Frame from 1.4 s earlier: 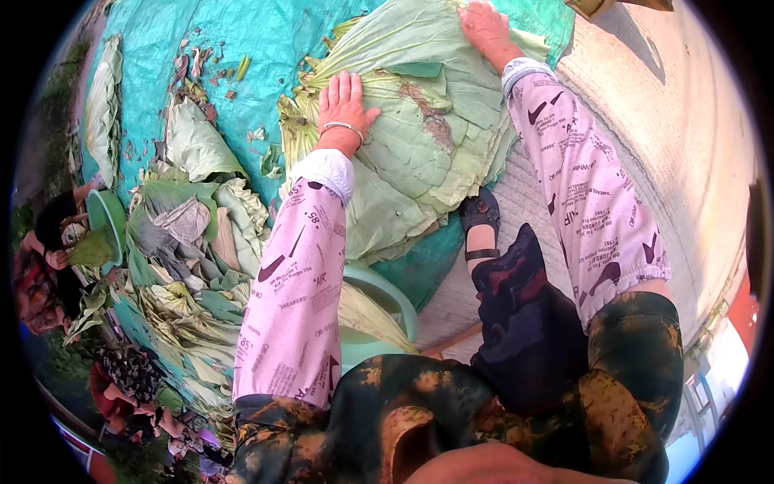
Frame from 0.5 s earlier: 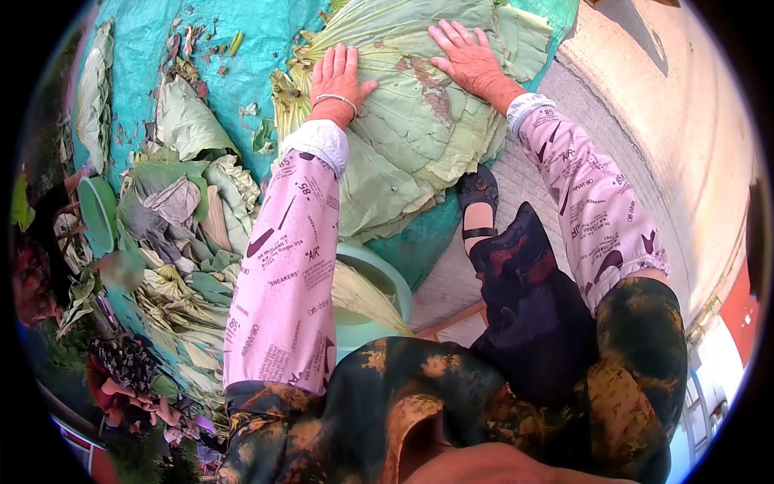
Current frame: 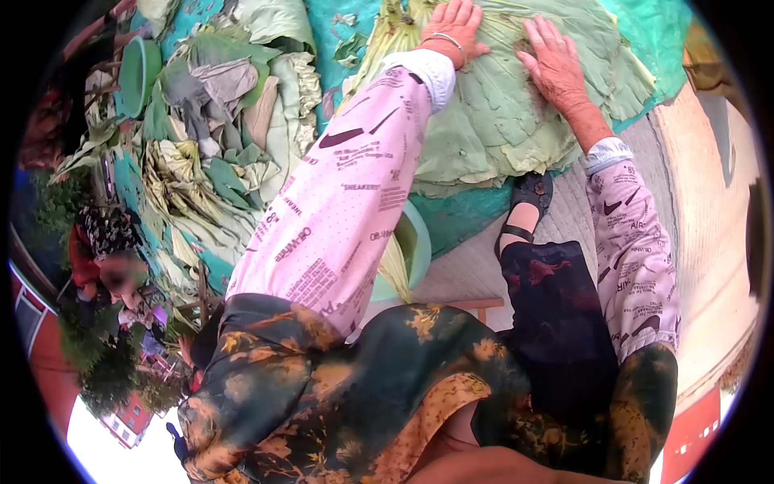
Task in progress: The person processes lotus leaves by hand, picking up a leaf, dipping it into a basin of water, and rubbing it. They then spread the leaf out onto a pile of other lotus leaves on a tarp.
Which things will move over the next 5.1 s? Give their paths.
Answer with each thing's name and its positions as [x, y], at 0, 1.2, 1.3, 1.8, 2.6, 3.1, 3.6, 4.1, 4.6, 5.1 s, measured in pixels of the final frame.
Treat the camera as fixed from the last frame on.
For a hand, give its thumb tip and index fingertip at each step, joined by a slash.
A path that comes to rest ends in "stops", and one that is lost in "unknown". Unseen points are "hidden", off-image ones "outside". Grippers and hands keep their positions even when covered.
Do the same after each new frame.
bundle of dark green lotus leaves: [230, 109] [230, 109] [230, 109] [230, 109] [260, 139] [269, 127] [257, 117] [196, 164] [154, 243] [230, 209]
left hand: [486, 45]/[478, 6] [215, 195]/[192, 195] [217, 184]/[190, 185] [249, 189]/[235, 162] [281, 166]/[272, 143] [312, 165]/[279, 133] [258, 154]/[257, 138] [156, 203]/[151, 191] [124, 285]/[124, 277] [213, 282]/[210, 283]
right hand: [531, 50]/[538, 22] [492, 145]/[499, 114] [488, 143]/[496, 112] [496, 151]/[502, 123] [502, 152]/[507, 125] [507, 152]/[512, 126] [514, 154]/[518, 131] [512, 157]/[515, 132] [491, 158]/[493, 135] [487, 161]/[489, 137]

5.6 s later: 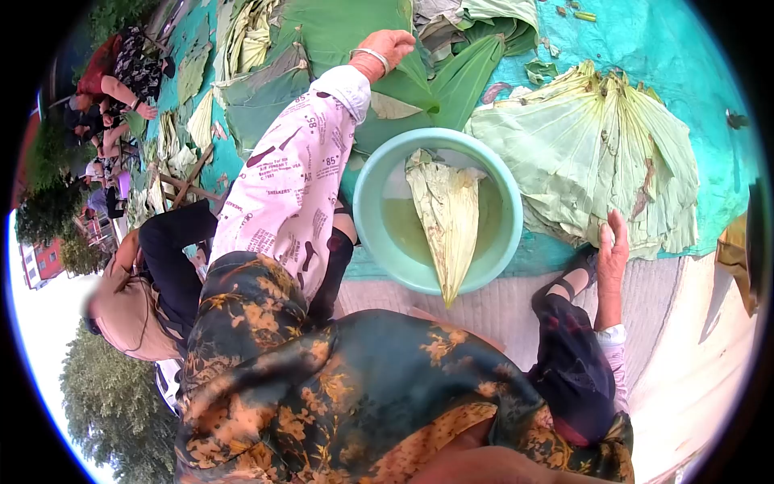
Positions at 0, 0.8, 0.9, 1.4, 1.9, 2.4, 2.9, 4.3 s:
large green lotus leaf stack: [351, 36] [393, 29] [395, 32] [413, 44] [168, 223] [205, 273] [252, 253] [244, 278]
yellow-green lotus leaf: hidden hidden hidden [316, 192] [316, 192] [316, 192] [316, 192] [301, 325]
left hand: [406, 64]/[407, 43] [486, 61]/[483, 41] [496, 63]/[495, 42] outside [103, 161]/[85, 143] [149, 227]/[145, 218] [217, 200]/[199, 191] [280, 345]/[279, 346]
right hand: [607, 227]/[615, 211] [617, 240]/[627, 224] [619, 242]/[629, 226] [619, 243]/[629, 228] [633, 276]/[646, 258] [596, 448]/[626, 431] [557, 421]/[573, 408] [494, 401]/[496, 386]

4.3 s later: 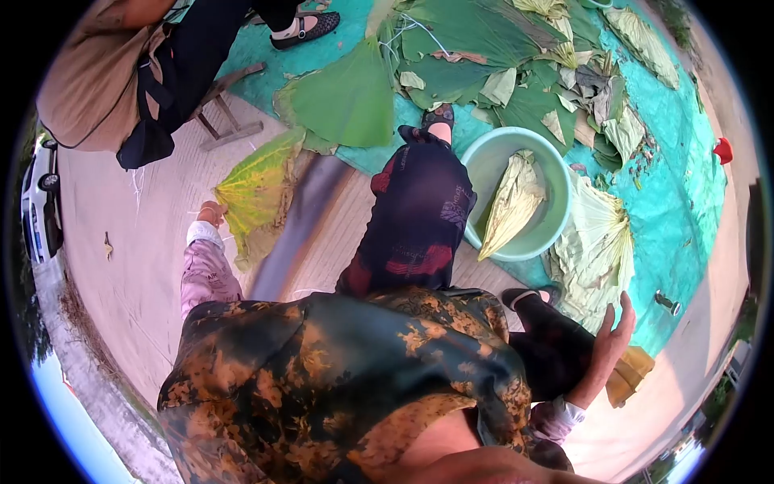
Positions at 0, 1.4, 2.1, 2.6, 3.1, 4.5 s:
folded green lotus leaf: hidden [456, 78] [569, 228] [561, 264] [544, 149] [553, 186]
left hand: [222, 201]/[217, 202] [416, 79]/[429, 60] [534, 297]/[567, 270] [561, 240]/[573, 220] [594, 128]/[597, 110] [589, 158]/[590, 132]
right hand: [614, 308]/[627, 294] [621, 292]/[632, 279] [611, 266]/[610, 241] [589, 283]/[594, 268] [549, 232]/[567, 224] [586, 199]/[590, 188]

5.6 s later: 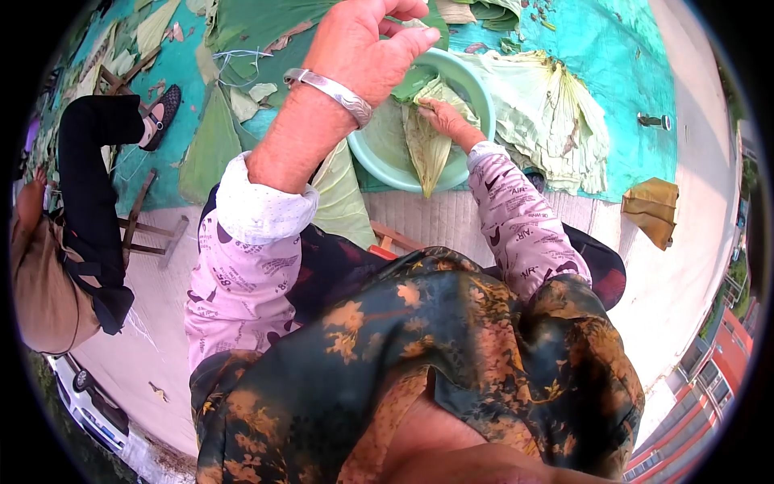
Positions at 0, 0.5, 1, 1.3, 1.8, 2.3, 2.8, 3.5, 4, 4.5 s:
folded green lotus leaf: [415, 85] [451, 90] [460, 106] [440, 105] [452, 102] [485, 80] [578, 127] [543, 116] [550, 116] [550, 116]
left hand: [430, 35]/[417, 13] [438, 33]/[428, 14] [454, 110]/[446, 68] [430, 73]/[443, 62] [410, 71]/[415, 49] [455, 40]/[442, 28] [560, 96]/[551, 84] [532, 99]/[529, 84] [520, 116]/[534, 102] [326, 68]/[325, 57]
right hand: [422, 111]/[419, 101] [486, 65]/[483, 57] [479, 47]/[488, 34] [481, 78]/[475, 32] [474, 70]/[473, 58] [540, 68]/[536, 55] [616, 115]/[613, 111] [577, 107]/[579, 106] [553, 118]/[562, 106] [566, 158]/[574, 147]

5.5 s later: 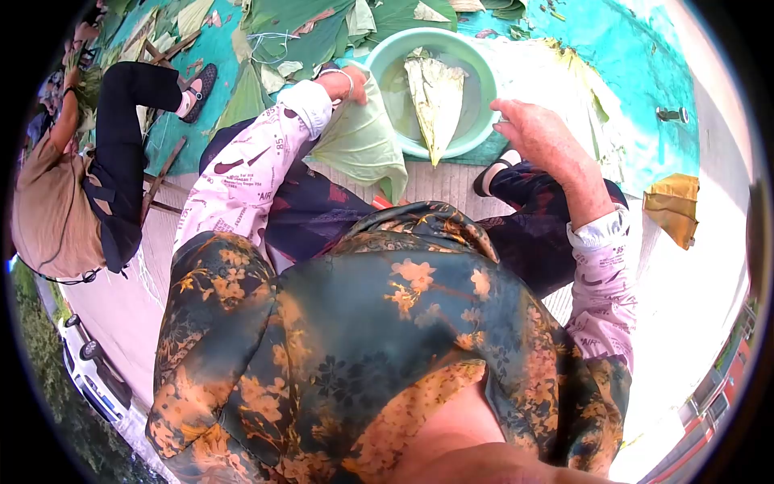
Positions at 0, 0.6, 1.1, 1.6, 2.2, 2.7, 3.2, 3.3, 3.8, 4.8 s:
small folded green lotus leaf: [363, 139] [400, 6] [413, 26] [441, 32] [462, 64] [429, 85] [447, 95] [449, 97] [452, 91] [433, 91]
left hand: [363, 102]/[361, 89] [397, 4]/[400, 5] [407, 16]/[409, 18] [397, 22]/[405, 26] [404, 12]/[394, 23] outside outside outside outside [422, 95]/[419, 69]
right hand: [501, 127]/[499, 109] [440, 109]/[457, 47] [436, 112]/[465, 63] [511, 78]/[519, 54] [511, 41]/[505, 24] [455, 91]/[451, 69] [430, 101]/[433, 80] [427, 103]/[429, 82] [434, 91]/[435, 81] [438, 115]/[454, 90]

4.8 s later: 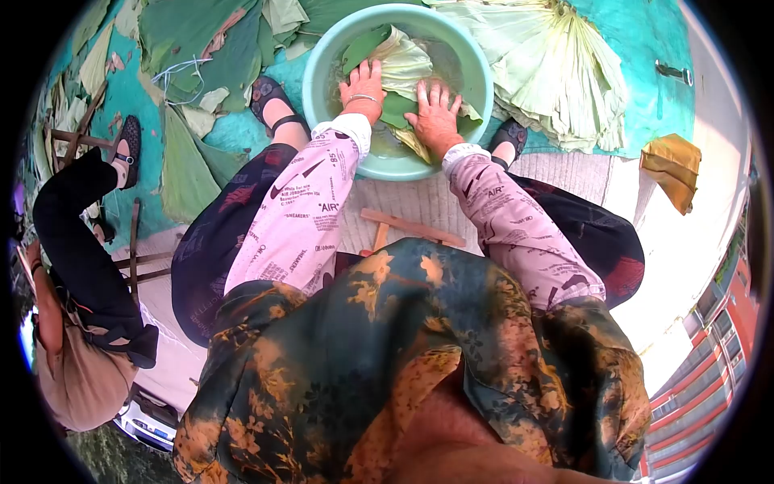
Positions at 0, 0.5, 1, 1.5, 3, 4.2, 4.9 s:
small folded green lotus leaf: [397, 85] [396, 66] [430, 110] [427, 148] [594, 95] [571, 75] [591, 89]
left hand: [384, 94]/[375, 62] [383, 82]/[380, 77] [436, 56]/[432, 32] [460, 82]/[447, 67] [529, 71]/[518, 60] [570, 80]/[564, 82] [557, 90]/[577, 70]
right hand: [409, 115]/[423, 82] [418, 103]/[429, 72] [450, 66]/[456, 56] [444, 91]/[439, 68] [641, 74]/[636, 53] [596, 39]/[595, 34] [592, 48]/[605, 54]

